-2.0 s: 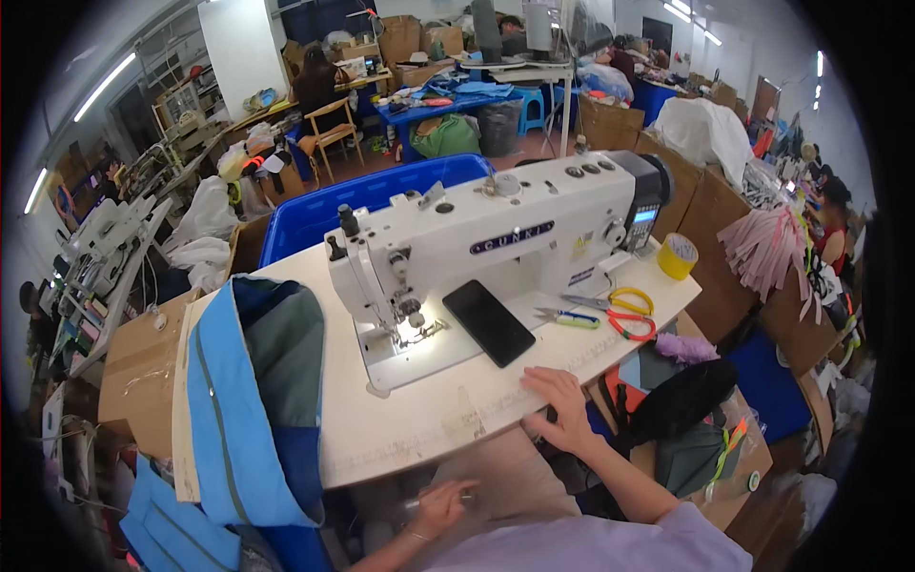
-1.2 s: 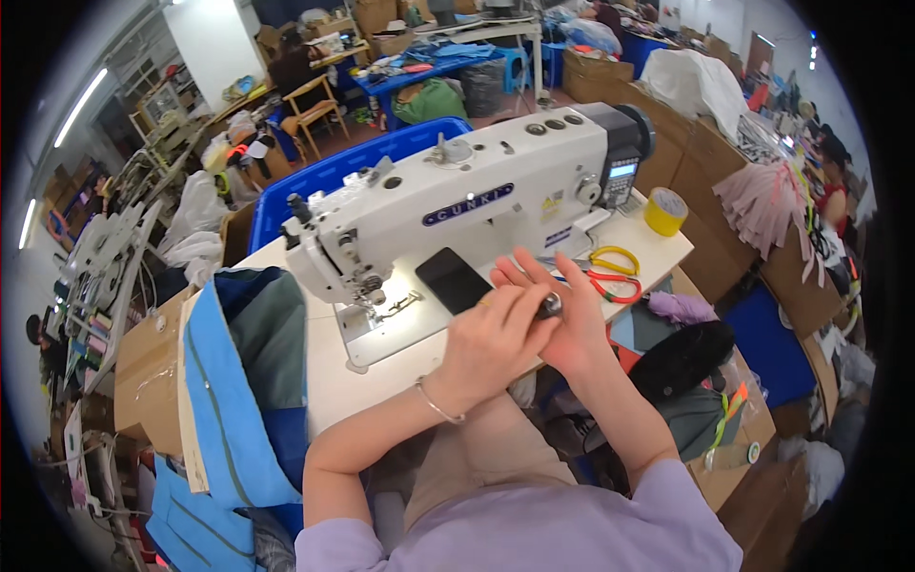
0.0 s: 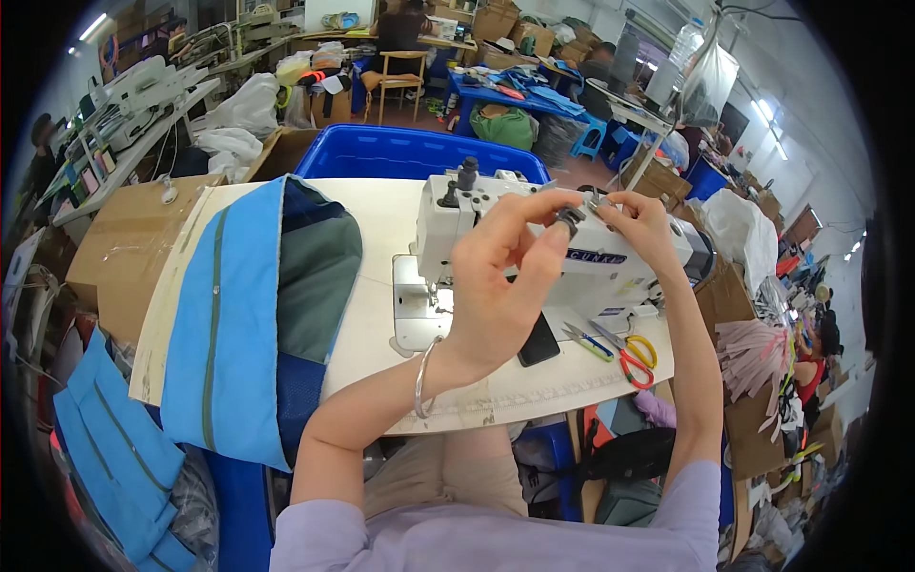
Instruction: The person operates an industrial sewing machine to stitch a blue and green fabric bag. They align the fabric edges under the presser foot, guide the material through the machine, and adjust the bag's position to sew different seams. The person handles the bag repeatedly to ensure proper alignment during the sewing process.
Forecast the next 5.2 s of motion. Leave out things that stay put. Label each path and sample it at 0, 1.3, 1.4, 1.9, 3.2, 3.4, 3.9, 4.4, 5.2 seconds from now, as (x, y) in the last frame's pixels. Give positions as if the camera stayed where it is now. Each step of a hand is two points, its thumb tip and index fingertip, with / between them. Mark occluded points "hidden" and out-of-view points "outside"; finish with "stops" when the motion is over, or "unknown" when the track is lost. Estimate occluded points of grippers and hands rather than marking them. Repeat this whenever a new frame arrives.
metal bobbin case: (566, 222) (611, 276) (618, 290) (620, 294) (616, 298) (614, 300) (605, 283) (594, 259) (596, 289)
bobbin full of gray thread: hidden (615, 294) (618, 308) (621, 310) (618, 310) (615, 312) (610, 296) (596, 269) hidden
left hand: (551, 227)/(568, 200) (595, 318)/(622, 260) (602, 327)/(633, 271) (605, 320)/(640, 270) (601, 321)/(629, 277) (599, 321)/(628, 278) (594, 309)/(619, 258) (587, 282)/(605, 246) (591, 279)/(608, 293)
right hand: (599, 210)/(603, 201) (662, 192)/(635, 196) (641, 152)/(627, 150) (597, 175)/(590, 165) (595, 204)/(596, 190) (593, 206)/(597, 192) (632, 243)/(613, 221) (601, 283)/(604, 247) (617, 247)/(614, 241)

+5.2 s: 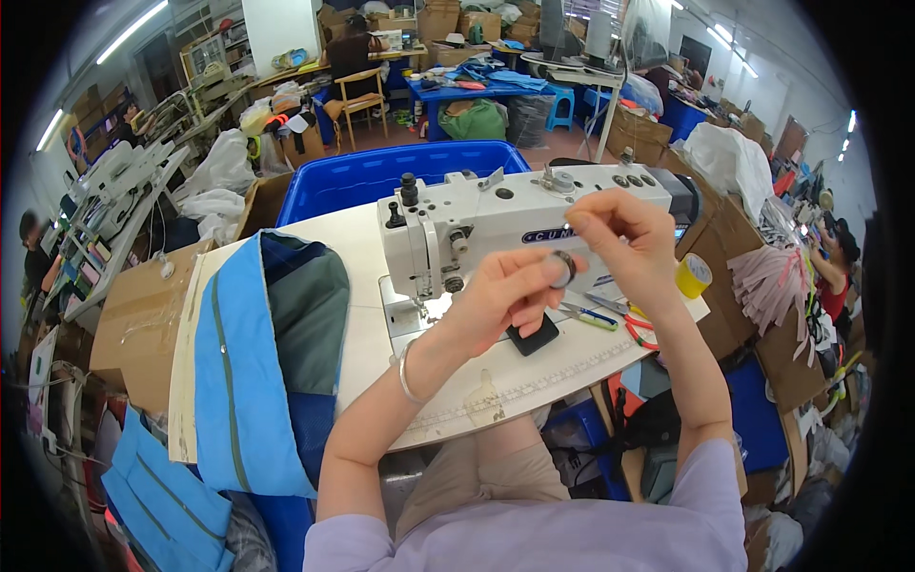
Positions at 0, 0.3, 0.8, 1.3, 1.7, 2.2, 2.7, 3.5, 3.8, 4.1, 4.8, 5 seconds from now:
metal bobbin case: (560, 267) (578, 298) (559, 265) (532, 239) (535, 237) (533, 232) (531, 230) (535, 217) (570, 264) (559, 258) (555, 246) (549, 248)
left hand: (550, 260)/(577, 268) (576, 320)/(594, 300) (565, 277)/(578, 269) (541, 246)/(554, 237) (539, 246)/(554, 235) (539, 240)/(555, 231) (536, 238)/(551, 228) (546, 235)/(559, 225) (572, 275)/(575, 258) (565, 273)/(569, 258) (561, 259)/(565, 246) (553, 260)/(558, 247)
right hand: (571, 221)/(568, 214) (578, 217)/(577, 213) (575, 168)/(582, 166) (588, 171)/(595, 178) (586, 170)/(593, 175) (602, 165)/(610, 173) (591, 168)/(599, 174) (601, 173)/(610, 180) (599, 182)/(610, 188) (572, 175)/(582, 180) (601, 174)/(611, 181) (568, 169)/(578, 177)

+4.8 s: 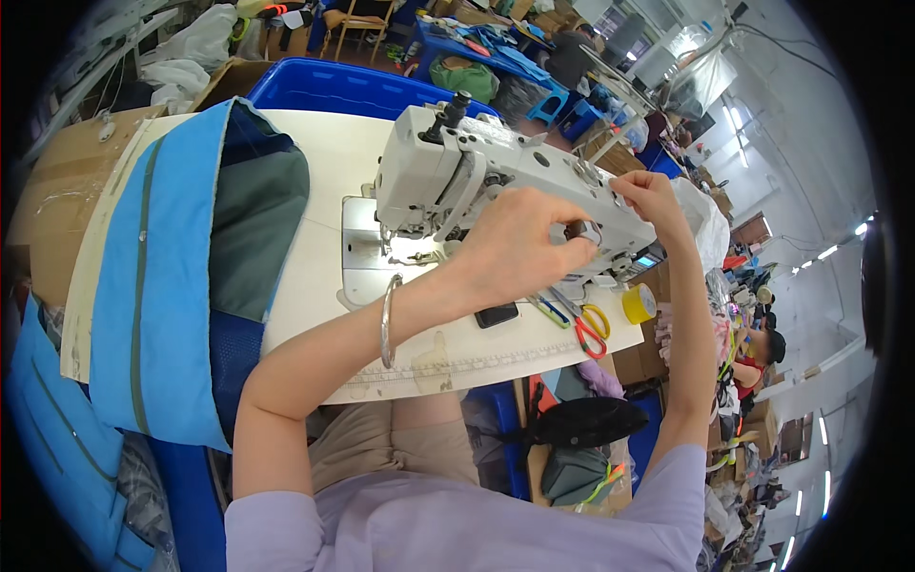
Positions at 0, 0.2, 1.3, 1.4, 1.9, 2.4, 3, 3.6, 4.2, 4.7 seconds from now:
metal bobbin case: (583, 233) (573, 232) (576, 229) (576, 230) (576, 231) (564, 228) (564, 224) (552, 230) stops
left hand: (590, 247)/(588, 236) (578, 246)/(578, 234) (579, 244)/(584, 232) (581, 244)/(584, 234) (579, 244)/(582, 234) (570, 239)/(576, 229) (568, 239)/(574, 227) (556, 246)/(564, 234) (552, 238)/(561, 226) (551, 242)/(562, 226)
right hand: (610, 183)/(614, 194) (587, 166)/(590, 176) (604, 183)/(608, 194) (602, 171)/(606, 183) (593, 164)/(597, 174) (585, 163)/(588, 172) (597, 178)/(603, 188) (597, 166)/(578, 149) (553, 301)/(551, 287) (545, 311)/(545, 307)

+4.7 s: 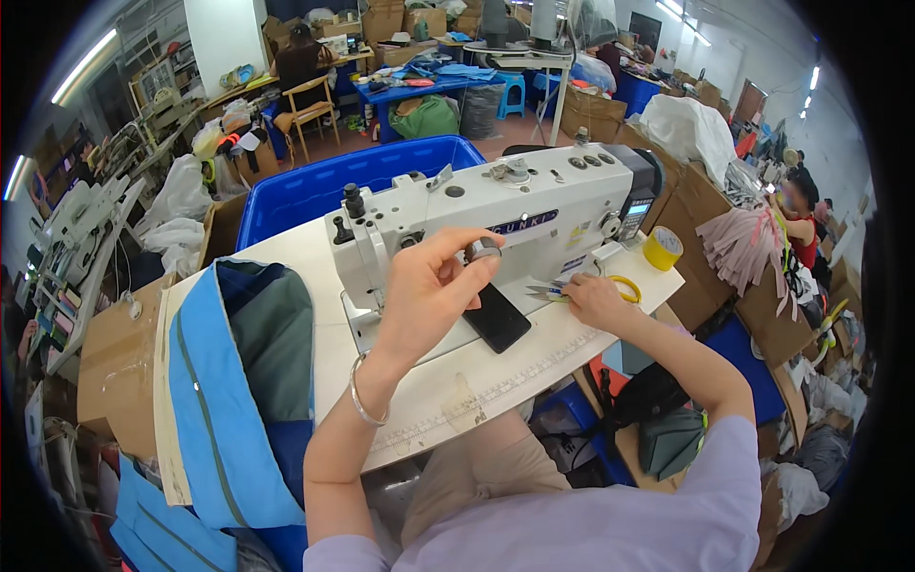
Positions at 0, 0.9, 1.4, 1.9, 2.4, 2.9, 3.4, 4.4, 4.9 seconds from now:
metal bobbin case: (482, 252) (469, 233) (475, 238) (467, 383) (459, 474) (434, 495) hidden hidden hidden
green and blue thread snips: (555, 292) (558, 213) (575, 273) (555, 292) stops
left hand: (490, 264)/(498, 242) (476, 242)/(495, 223) (484, 247)/(498, 230) (504, 348)/(510, 340) (424, 463)/(422, 443) (413, 491)/(436, 479) (388, 459)/(396, 455) (391, 403)/(397, 402) (390, 403)/(397, 401)
right hand: (572, 302)/(571, 298) (554, 231)/(573, 215) (559, 278)/(572, 264) (514, 359)/(500, 339) (467, 482)/(447, 465) (440, 511)/(417, 487) (517, 383)/(512, 377) stops

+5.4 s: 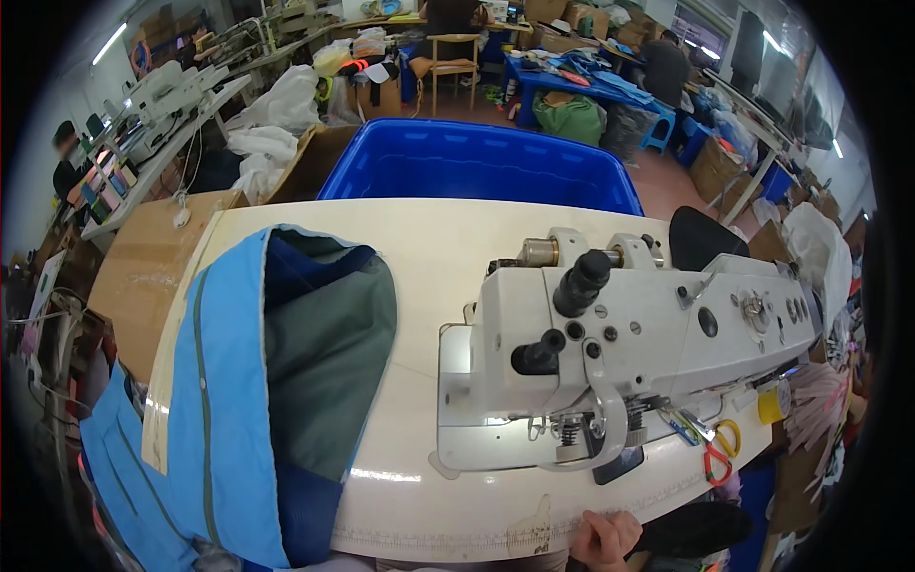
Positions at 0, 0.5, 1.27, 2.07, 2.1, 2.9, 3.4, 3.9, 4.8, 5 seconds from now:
blue and green fabric bag: (274, 389) (274, 389) (274, 389) (274, 389) (274, 389) (166, 452) (173, 521) (177, 521) (159, 506) (159, 569)
left hand: (432, 425)/(439, 424) (433, 417)/(441, 415) (433, 424)/(441, 421) (302, 419)/(280, 382) (290, 400)/(264, 360) unknown
right hand: (588, 518)/(586, 516) (603, 505)/(600, 498) (594, 489)/(592, 486) (591, 475)/(593, 473) (591, 475)/(591, 473) (385, 506)/(391, 461) (355, 490)/(372, 481) (360, 486)/(405, 486) (325, 535)/(327, 523) outside/(299, 557)

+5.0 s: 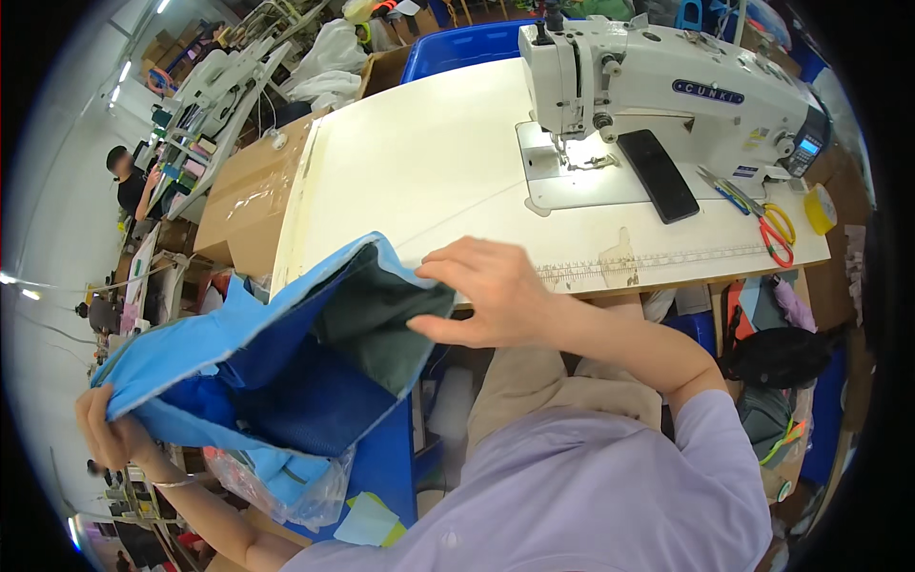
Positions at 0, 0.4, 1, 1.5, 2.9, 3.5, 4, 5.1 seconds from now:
blue and green fabric bag: (279, 350) (245, 410) (473, 293) (477, 284) (460, 248) (460, 248) (450, 253) (458, 260)
left hand: (105, 387)/(98, 383) (80, 303)/(80, 281) (525, 161)/(532, 163) (536, 156)/(531, 152) (566, 248)/(571, 213) (536, 228)/(545, 205) (520, 225)/(543, 200) (542, 191)/(538, 178)
right hand: (422, 319)/(426, 262) (389, 420)/(382, 408) (516, 414)/(512, 416) (516, 413)/(511, 409) (523, 342)/(531, 362) (504, 358)/(532, 368) (521, 375)/(540, 385) (530, 378)/(542, 392)

